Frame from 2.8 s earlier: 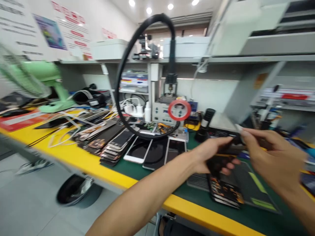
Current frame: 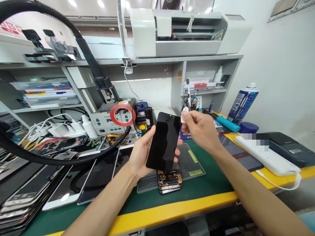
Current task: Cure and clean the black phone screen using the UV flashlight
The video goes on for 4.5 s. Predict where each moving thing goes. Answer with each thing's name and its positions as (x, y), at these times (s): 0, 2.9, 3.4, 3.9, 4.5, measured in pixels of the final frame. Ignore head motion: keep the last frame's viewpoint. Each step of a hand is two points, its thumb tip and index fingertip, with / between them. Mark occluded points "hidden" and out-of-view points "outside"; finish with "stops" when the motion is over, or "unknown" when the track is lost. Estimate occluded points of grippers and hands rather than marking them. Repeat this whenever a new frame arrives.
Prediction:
black phone screen: (164, 142) (141, 127) (142, 126) (148, 130) (157, 135)
small white cleaning wipe: (185, 114) hidden hidden (155, 141) (170, 124)
left hand: (156, 128)/(179, 133) (128, 117)/(148, 126) (129, 118)/(150, 122) (133, 119)/(158, 121) (150, 121)/(169, 132)

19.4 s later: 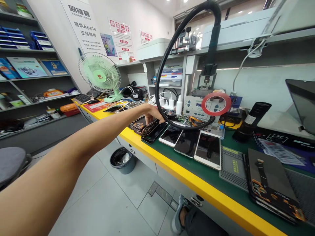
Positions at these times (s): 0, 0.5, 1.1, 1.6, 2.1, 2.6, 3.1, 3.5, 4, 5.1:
black phone screen: hidden hidden (291, 113) (295, 117) (253, 119) (246, 119) (244, 118) (250, 119) (251, 119) (261, 125)
small white cleaning wipe: hidden hidden (312, 150) outside (282, 145) (274, 144) (270, 143) (258, 148) (258, 148) (299, 139)
stack of phone screens with silver backs: (151, 127) (152, 130) (156, 129) (159, 128) stops
left hand: (161, 125)/(161, 125) (167, 130)/(165, 124) (193, 128)/(185, 131) (296, 118)/(278, 125) (264, 109)/(277, 113) (256, 107)/(266, 111) (254, 107)/(263, 110) (258, 106)/(267, 110) (264, 108)/(271, 110) (248, 104)/(292, 120)

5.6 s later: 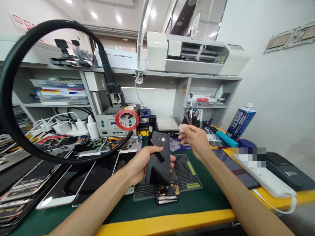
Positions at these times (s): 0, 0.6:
left hand: (163, 147)/(174, 158) (165, 153)/(161, 156)

